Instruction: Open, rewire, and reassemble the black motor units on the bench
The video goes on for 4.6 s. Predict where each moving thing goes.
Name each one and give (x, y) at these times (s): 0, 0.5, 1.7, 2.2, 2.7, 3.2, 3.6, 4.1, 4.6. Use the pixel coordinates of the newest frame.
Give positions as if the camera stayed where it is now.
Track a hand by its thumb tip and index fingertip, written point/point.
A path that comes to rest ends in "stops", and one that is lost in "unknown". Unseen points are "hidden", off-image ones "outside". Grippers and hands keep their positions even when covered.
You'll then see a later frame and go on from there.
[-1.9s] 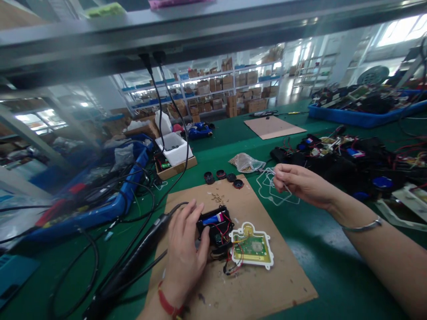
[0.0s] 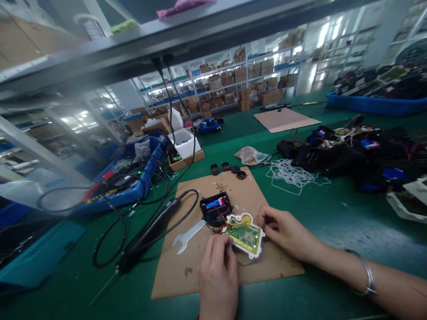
thin white rubber gasket: (242, 247) (229, 233) (221, 230) (225, 232) (218, 215) (216, 210) (219, 217) (222, 229) (219, 213)
white cover with green circuit board: (244, 236) (239, 234) (241, 253) stops
left hand: (226, 245)/(233, 245) (211, 245)/(209, 236) (202, 230)/(209, 233) (213, 243)/(217, 240) (203, 225)/(207, 219) (203, 218)/(204, 214) (204, 217)/(204, 216) (212, 229)/(217, 228) (209, 221)/(213, 216)
right hand: (264, 228)/(261, 229) (251, 217)/(247, 212) (236, 223)/(233, 226) (227, 215)/(232, 219) (230, 206)/(234, 212) (230, 209)/(236, 209) (232, 210)/(237, 212) (230, 227)/(235, 228) (228, 207)/(235, 209)

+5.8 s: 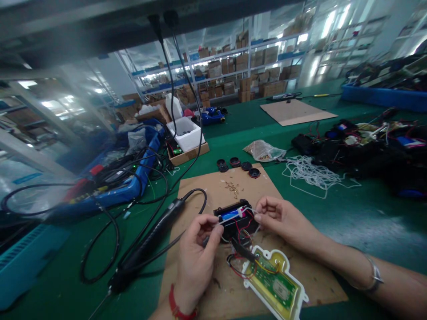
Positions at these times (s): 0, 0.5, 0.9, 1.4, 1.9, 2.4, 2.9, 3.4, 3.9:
left hand: (219, 226)/(217, 222) (222, 231)/(223, 229) (222, 233)/(224, 231) (218, 237)/(219, 231) (224, 240)/(226, 235) (218, 224)/(216, 220) (220, 212)/(219, 207) (216, 217)/(218, 211) (215, 213)/(216, 211)
right hand: (254, 217)/(258, 218) (260, 215)/(264, 218) (265, 220)/(267, 224) (259, 242)/(255, 242) (248, 226)/(252, 229) (249, 218)/(253, 225) (253, 215)/(254, 218) (248, 214)/(255, 212) (246, 209)/(253, 207)

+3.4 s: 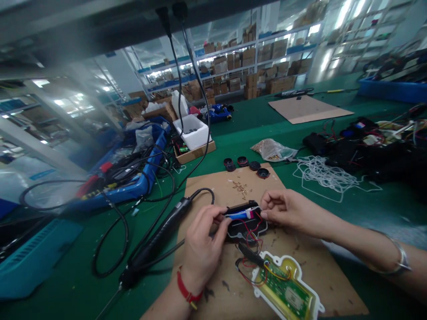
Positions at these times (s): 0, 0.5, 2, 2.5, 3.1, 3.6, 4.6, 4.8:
left hand: (226, 219)/(227, 212) (225, 214)/(225, 212) (227, 211)/(227, 211) (237, 218)/(245, 207) (208, 223)/(225, 211) (215, 248)/(232, 241) (222, 251)/(244, 242) (224, 254)/(249, 249)
right hand: (259, 217)/(266, 214) (257, 211)/(264, 209) (253, 204)/(254, 203) stops

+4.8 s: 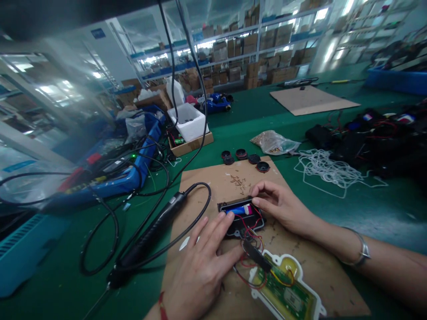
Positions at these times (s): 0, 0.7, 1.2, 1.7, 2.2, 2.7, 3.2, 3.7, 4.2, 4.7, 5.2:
white cover with green circuit board: (286, 290) (286, 290) (286, 290) (286, 290) (286, 290) (281, 313) (256, 317) (232, 279) (225, 268) stops
left hand: (220, 253)/(246, 248) (230, 247)/(253, 238) (248, 247)/(264, 229) (249, 245)/(268, 230) (210, 238)/(227, 235) (217, 246)/(228, 244) (244, 275)/(238, 262) (225, 228)/(222, 221) (238, 216)/(251, 213) (242, 225)/(252, 224) (238, 211)/(244, 211)
right hand: (252, 201)/(255, 199) (252, 201)/(254, 198) (252, 201)/(254, 199) (254, 202)/(256, 199) (267, 203)/(266, 202) (286, 298)/(275, 281) (261, 247)/(240, 230) (247, 221)/(244, 226) (248, 220)/(251, 214) (249, 214)/(251, 217) (251, 217)/(253, 208)

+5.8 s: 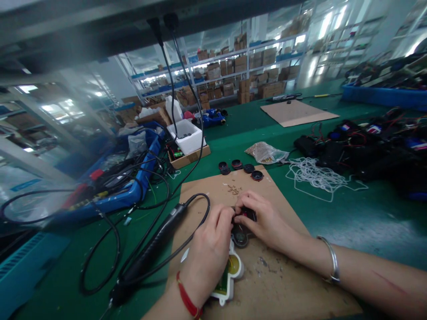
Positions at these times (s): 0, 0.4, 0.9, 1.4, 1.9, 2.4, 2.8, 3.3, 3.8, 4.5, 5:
black housing with blue battery and wires: (241, 224) (237, 229) (232, 224) (233, 224) (236, 224) (237, 224) (231, 222) (233, 219) (243, 223) (234, 213) (240, 217)
white cover with green circuit board: (222, 275) (222, 275) (220, 267) (220, 264) (226, 271) (226, 271) (223, 264) (218, 236) (239, 220) (228, 199) (240, 198)
left hand: (228, 224)/(236, 220) (226, 223)/(235, 223) (226, 290)/(209, 233) (212, 253)/(224, 238) (229, 224)/(232, 230) (230, 221)/(232, 227) (222, 269)/(210, 235) (204, 224)/(209, 227) (235, 208)/(219, 193) (228, 206)/(216, 194) (236, 214)/(226, 188)
right hand: (240, 217)/(240, 216) (240, 221)/(235, 224) (235, 230)/(240, 229) (236, 222)/(236, 223) (236, 223)/(231, 217) (242, 228)/(234, 224) (243, 226)/(235, 223) (245, 226)/(236, 224) (239, 229)/(239, 224) (234, 223)/(236, 215) (234, 217)/(235, 213)

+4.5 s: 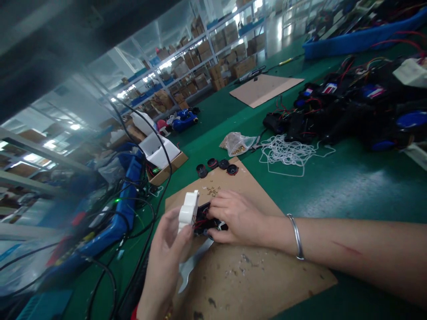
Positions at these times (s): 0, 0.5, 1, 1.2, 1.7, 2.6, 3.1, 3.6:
black housing with blue battery and wires: (208, 220) (215, 222) (208, 218) (207, 220) (206, 223) (208, 230) (208, 232) (213, 231)
white cover with green circuit board: (188, 215) (197, 211) (182, 208) (187, 211) (182, 213) (182, 215) (188, 217) (198, 220)
left hand: (190, 221)/(185, 208) (201, 226)/(188, 201) (183, 222)/(174, 207) (190, 226)/(176, 211) (188, 228)/(170, 219) (189, 232)/(172, 222) (195, 234)/(175, 221) (204, 236)/(184, 223)
right hand: (208, 231)/(212, 221) (208, 225)/(210, 219) (210, 233)/(211, 219) (211, 234)/(211, 220) (215, 237)/(213, 234) (208, 228)/(201, 226) (207, 230)/(204, 230) (205, 231)/(210, 226)

